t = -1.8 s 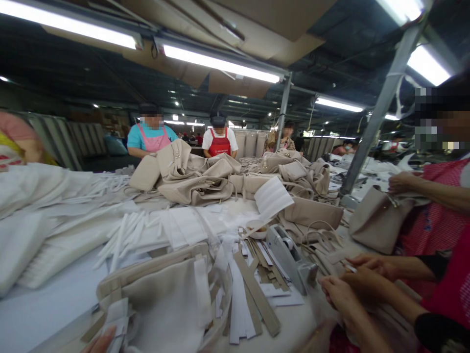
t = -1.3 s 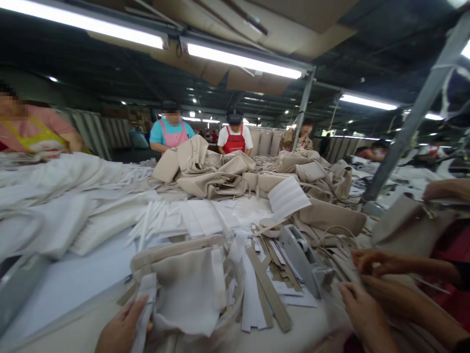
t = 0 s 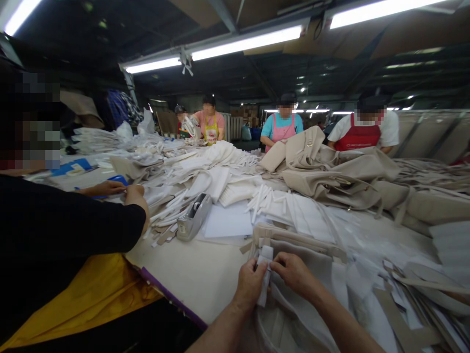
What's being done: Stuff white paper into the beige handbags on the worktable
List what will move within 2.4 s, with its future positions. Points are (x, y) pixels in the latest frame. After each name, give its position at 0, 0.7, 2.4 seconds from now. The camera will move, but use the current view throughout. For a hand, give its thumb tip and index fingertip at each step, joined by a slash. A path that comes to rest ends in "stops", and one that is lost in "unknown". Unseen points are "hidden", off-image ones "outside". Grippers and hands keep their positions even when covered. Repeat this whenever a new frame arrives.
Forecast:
beige handbag: (297, 289) (296, 291) (296, 312)
right hand: (271, 262)/(276, 271) (274, 267)/(274, 272) (263, 266)/(252, 258)

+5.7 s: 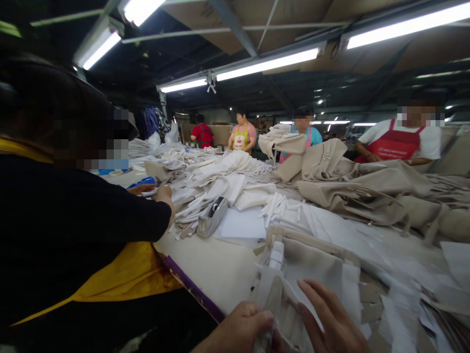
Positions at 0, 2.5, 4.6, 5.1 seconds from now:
beige handbag: (308, 289) (311, 330) (314, 307) (314, 304)
long white wrapping paper strip: hidden (246, 295) outside (284, 331)
left hand: (277, 317)/(285, 348) (230, 281)/(230, 275) unknown
right hand: (303, 316)/(297, 288) (311, 249)/(304, 249) outside/(280, 330) outside/(306, 325)

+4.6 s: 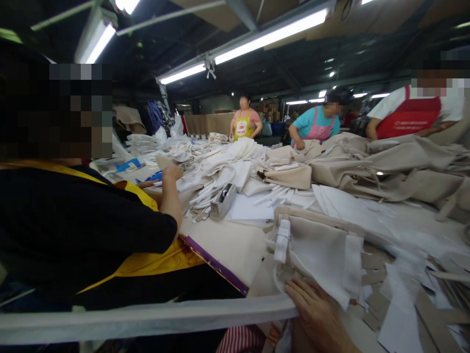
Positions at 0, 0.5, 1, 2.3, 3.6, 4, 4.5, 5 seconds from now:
beige handbag: (316, 270) (313, 263) (312, 259) (313, 255) (314, 257) (312, 256) (311, 261) (313, 257)
long white wrapping paper strip: (154, 319) (287, 283) (296, 278) (296, 276) (293, 277) (294, 278) (294, 285) (299, 283)
right hand: (305, 304)/(286, 287) (314, 303)/(306, 279) (310, 281)/(302, 286) (297, 271)/(294, 269) (301, 284)/(292, 281) (300, 279)/(289, 276) (296, 282)/(282, 280) (299, 279)/(290, 282)

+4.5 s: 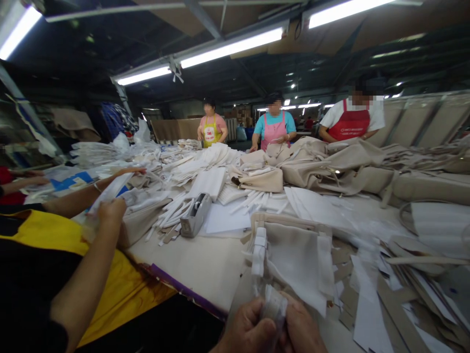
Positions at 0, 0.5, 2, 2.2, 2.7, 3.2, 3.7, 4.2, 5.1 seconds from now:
beige handbag: (289, 275) (290, 271) (290, 264) (290, 263) (290, 259) (294, 257) (296, 255) (294, 254) (291, 257)
long white wrapping paper strip: (274, 307) (278, 306) (280, 296) (277, 297) (287, 292) (291, 283) (299, 274) (303, 273) (303, 266)
left hand: (274, 325)/(284, 333) (276, 330)/(282, 324) (277, 314)/(285, 324) (281, 310)/(288, 317) (287, 310)/(296, 313) (292, 289)/(293, 296) (307, 289)/(308, 293) (309, 286)/(305, 291) (301, 275)/(304, 290)

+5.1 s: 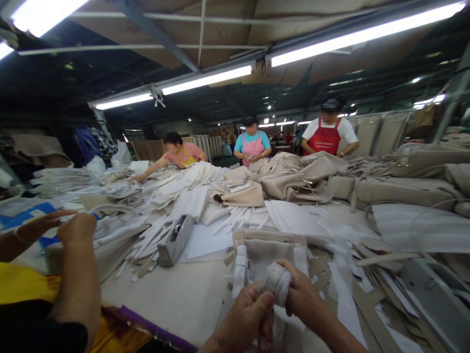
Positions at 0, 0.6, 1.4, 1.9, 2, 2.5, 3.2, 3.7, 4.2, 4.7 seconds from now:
beige handbag: (266, 275) (265, 276) (267, 287) (268, 298) (268, 301) (269, 300) (269, 300) (269, 302) (270, 298) (271, 297)
left hand: (273, 292)/(278, 308) (282, 293)/(282, 305) (281, 280)/(282, 291) (278, 284)/(274, 292) (276, 286)/(272, 291) (279, 282)/(274, 295) (281, 278)/(283, 285) (281, 277)/(281, 287) (282, 271)/(281, 281) (282, 274)/(283, 282)
right hand: (281, 285)/(270, 269) (284, 277)/(277, 270) (283, 264)/(281, 267) (287, 276)/(280, 273) (286, 276)/(280, 275) (285, 284)/(280, 282) (276, 276)/(280, 282) (289, 297)/(291, 309) (291, 293)/(294, 307) (307, 274)/(309, 280)

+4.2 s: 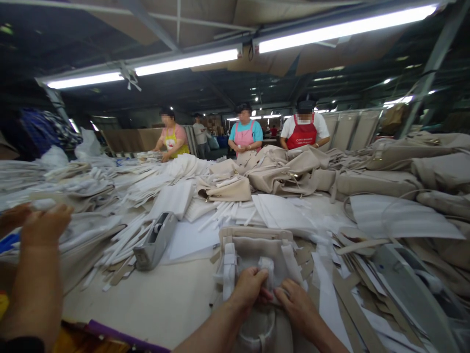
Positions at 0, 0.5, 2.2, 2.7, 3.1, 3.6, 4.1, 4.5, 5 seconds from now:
beige handbag: (257, 296) (258, 296) (256, 298) (252, 289) (248, 282) (250, 285) (249, 289) stops
long white wrapping paper strip: (267, 272) (268, 274) (276, 281) (269, 288) (260, 292) (263, 294) (261, 295) stops
beige cardboard strip: hidden hidden hidden (318, 301) (318, 301) (314, 307) (316, 249) (295, 306) (281, 280)
left hand: (269, 268)/(268, 278) (269, 272)/(270, 279) (280, 285)/(282, 288) (276, 281)/(276, 285) (267, 286)/(268, 290) (268, 288)/(268, 291) (266, 290)/(266, 292) (266, 289)/(266, 292) (267, 291)/(262, 279)
right hand: (278, 289)/(281, 302) (293, 269)/(295, 274) (275, 286)/(285, 267) outside/(277, 322) unknown

